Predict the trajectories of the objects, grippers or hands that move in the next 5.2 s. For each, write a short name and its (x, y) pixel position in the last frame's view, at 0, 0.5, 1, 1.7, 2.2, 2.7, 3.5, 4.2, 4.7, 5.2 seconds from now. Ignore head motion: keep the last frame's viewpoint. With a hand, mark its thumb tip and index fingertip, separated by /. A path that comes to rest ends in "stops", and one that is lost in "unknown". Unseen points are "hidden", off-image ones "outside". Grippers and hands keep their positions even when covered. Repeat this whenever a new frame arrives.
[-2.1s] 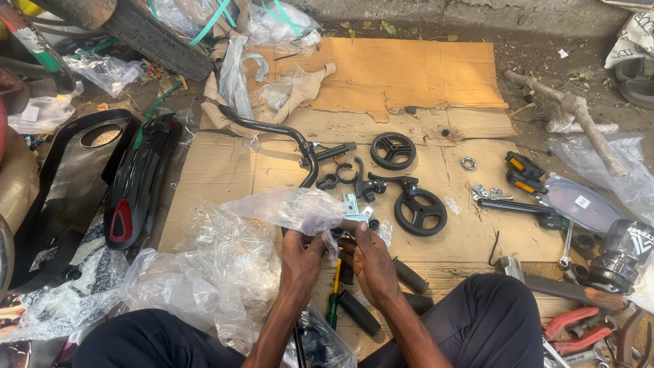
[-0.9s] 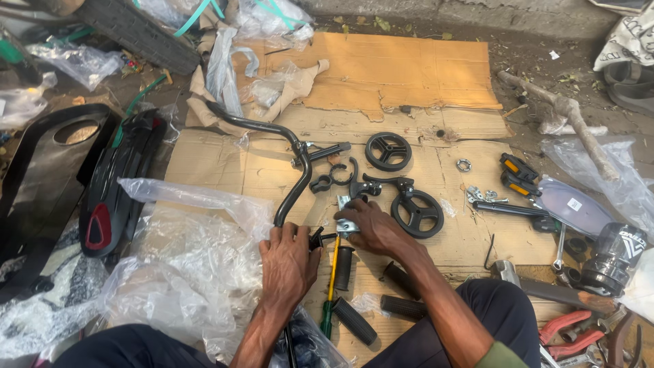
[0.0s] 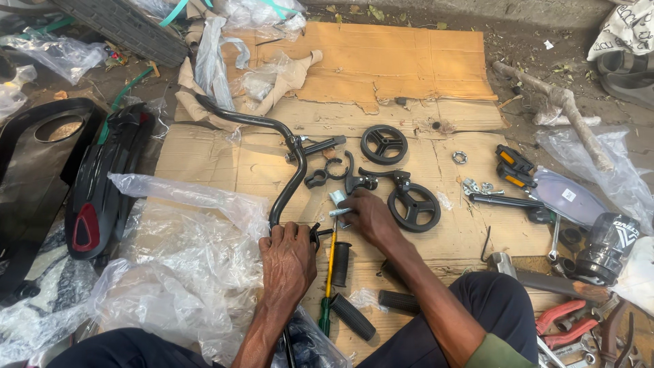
silver metal brackets: (340, 205) (335, 202) (369, 191) (484, 212) (500, 216) stops
small clear hardware packet: (377, 233) (377, 233) (377, 233) (377, 233) (374, 233) (370, 230) (350, 239) (345, 245) (340, 248) (347, 241)
black training wheel support arm: (298, 268) (296, 266) (296, 267) (297, 265) (290, 274) (282, 287) stops
left hand: (313, 246)/(306, 235) (311, 248)/(305, 236) (313, 246)/(306, 236) (310, 246)/(303, 236) (321, 231)/(325, 224) (338, 238)/(337, 227) (350, 244)/(343, 242) (339, 233)/(341, 246) (334, 236)/(341, 243) (348, 247)/(343, 240)
right hand: (342, 219)/(341, 210) (341, 218)/(335, 214) (380, 204)/(374, 197) (491, 213)/(486, 196) (381, 236)/(383, 236) (378, 233)/(380, 232) (361, 240)/(354, 243) (350, 248)/(347, 247) (351, 245)/(346, 239) (355, 242)/(352, 246)

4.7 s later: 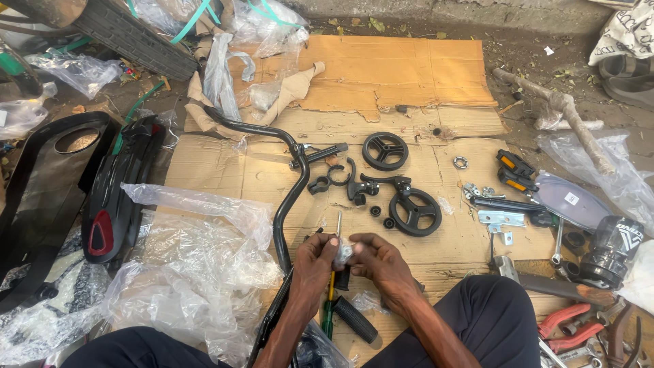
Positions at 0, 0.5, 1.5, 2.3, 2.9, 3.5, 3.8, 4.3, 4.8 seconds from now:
small clear hardware packet: (342, 251) (349, 245) (355, 248) (349, 253) (370, 226) (355, 243) (354, 243) (413, 220) (444, 209)
left hand: (337, 240)/(344, 247) (351, 251)/(347, 244) (342, 250)/(347, 252) (338, 241)/(340, 246) (320, 219)/(325, 222) (355, 250)/(349, 247) (358, 252)/(355, 247) (400, 242)/(405, 239) (376, 250)/(367, 247)
right hand: (354, 250)/(349, 244) (358, 247)/(356, 250) (354, 250)/(351, 254) (353, 259)/(346, 260) (369, 242)/(370, 237) (359, 246)/(357, 241) (361, 246)/(357, 243) (413, 217)/(405, 225) (448, 204)/(443, 207)

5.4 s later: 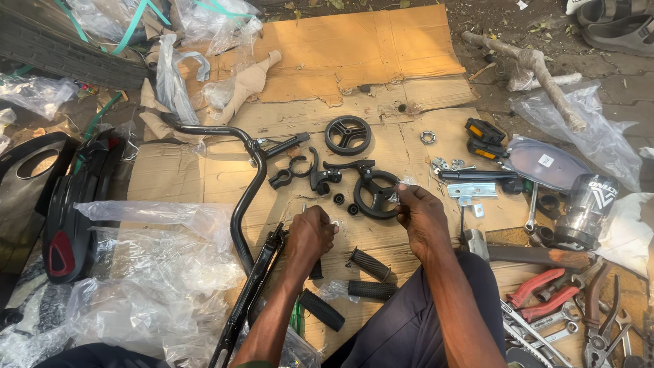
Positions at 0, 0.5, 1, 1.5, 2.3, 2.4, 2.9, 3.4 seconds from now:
small clear hardware packet: (401, 190) (381, 199) hidden hidden hidden hidden hidden hidden
black three-spoke training wheel: (378, 194) (378, 194) (378, 194) (378, 194) (377, 215) (369, 221) (333, 236) (312, 239)
black training wheel support arm: (255, 280) (255, 280) (255, 280) (263, 273) (228, 250) (245, 250) (274, 264) (272, 281)
left hand: (331, 224)/(326, 221) (327, 215)/(328, 218) (244, 214)/(233, 193) (281, 248)/(274, 247) (259, 226)/(259, 205) (273, 231)/(273, 205) (298, 256)/(306, 217) (298, 263)/(317, 229)
right hand: (400, 185)/(398, 191) (386, 194)/(384, 192) (339, 253)/(338, 253) (362, 210)/(363, 212) (365, 232)/(397, 194) (370, 238)/(389, 207) (370, 241)/(341, 220) (328, 276)/(325, 213)

